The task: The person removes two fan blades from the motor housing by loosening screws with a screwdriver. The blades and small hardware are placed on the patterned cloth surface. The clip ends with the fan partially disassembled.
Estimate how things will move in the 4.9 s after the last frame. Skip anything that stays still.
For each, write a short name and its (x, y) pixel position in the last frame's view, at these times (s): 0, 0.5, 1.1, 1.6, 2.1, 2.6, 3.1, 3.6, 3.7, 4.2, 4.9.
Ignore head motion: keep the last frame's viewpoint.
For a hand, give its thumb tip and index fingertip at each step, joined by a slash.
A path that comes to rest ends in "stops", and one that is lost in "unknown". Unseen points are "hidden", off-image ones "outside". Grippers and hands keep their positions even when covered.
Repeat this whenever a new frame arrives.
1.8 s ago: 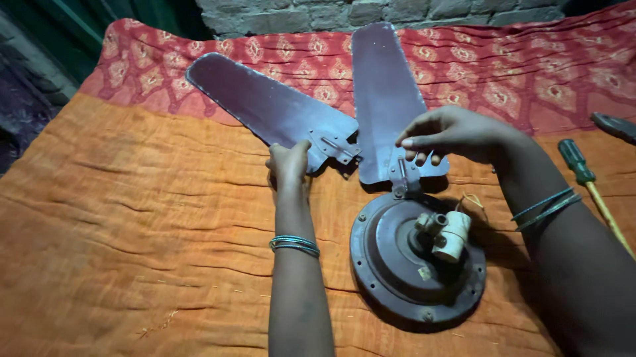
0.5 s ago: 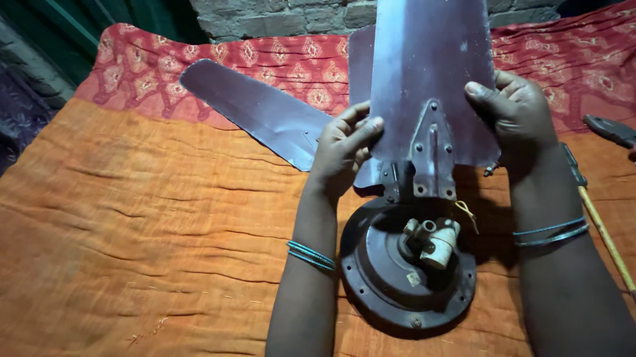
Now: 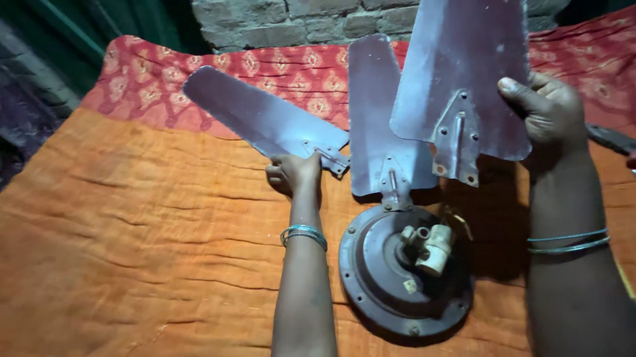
maroon fan blade: (264, 117) (266, 118) (223, 174) (213, 193) stops
round fan motor housing with attached blade: (405, 270) (405, 270) (405, 270) (408, 275) (411, 280) (409, 283) (408, 281) (408, 261) (409, 248) (411, 226) (417, 222)
left hand: (317, 153)/(272, 157) (289, 153)/(282, 152) (204, 213)/(195, 215) (369, 149)/(353, 160) (342, 166)/(341, 176) (330, 208)/(312, 194) (416, 280)/(421, 235) (414, 251)/(408, 228) (416, 233)/(407, 218) (378, 208)/(369, 186) (307, 142)/(278, 147)
right hand: (508, 79)/(497, 78) (517, 77)/(512, 78) unknown

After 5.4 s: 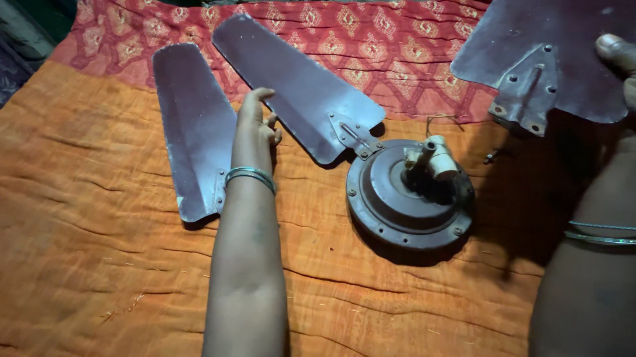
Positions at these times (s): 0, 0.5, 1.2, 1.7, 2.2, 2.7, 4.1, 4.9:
maroon fan blade: hidden hidden hidden (541, 62) (525, 73) (522, 81) (517, 91) (523, 85)
left hand: (272, 90)/(265, 99) (253, 119)/(245, 130) (310, 171)/(286, 136) (411, 97)/(400, 111) (429, 125)/(424, 134) (441, 145)/(433, 148) (432, 151)/(428, 152) (436, 148)/(435, 150)

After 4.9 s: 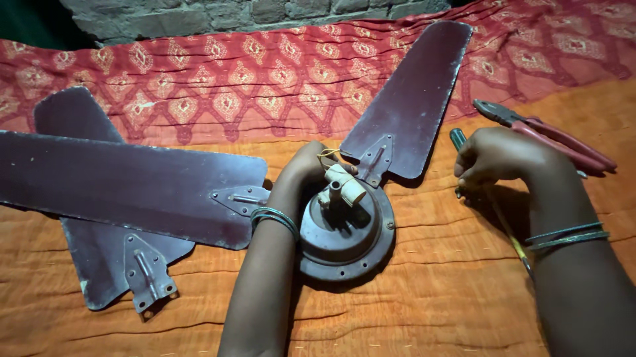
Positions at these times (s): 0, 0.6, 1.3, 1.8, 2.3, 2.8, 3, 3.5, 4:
small metal screw: hidden hidden hidden (469, 191) (466, 189) (462, 182) (461, 181) (445, 182) (445, 182)
left hand: (349, 170)/(350, 172) (353, 174)/(339, 176) stops
right hand: (466, 183)/(469, 178) (460, 198)/(460, 190) (473, 185)/(470, 179) (482, 191)/(476, 186) (465, 193)/(468, 193) (463, 179)/(466, 185) (459, 178)/(464, 185) (465, 177)/(466, 174) (472, 203)/(477, 202)

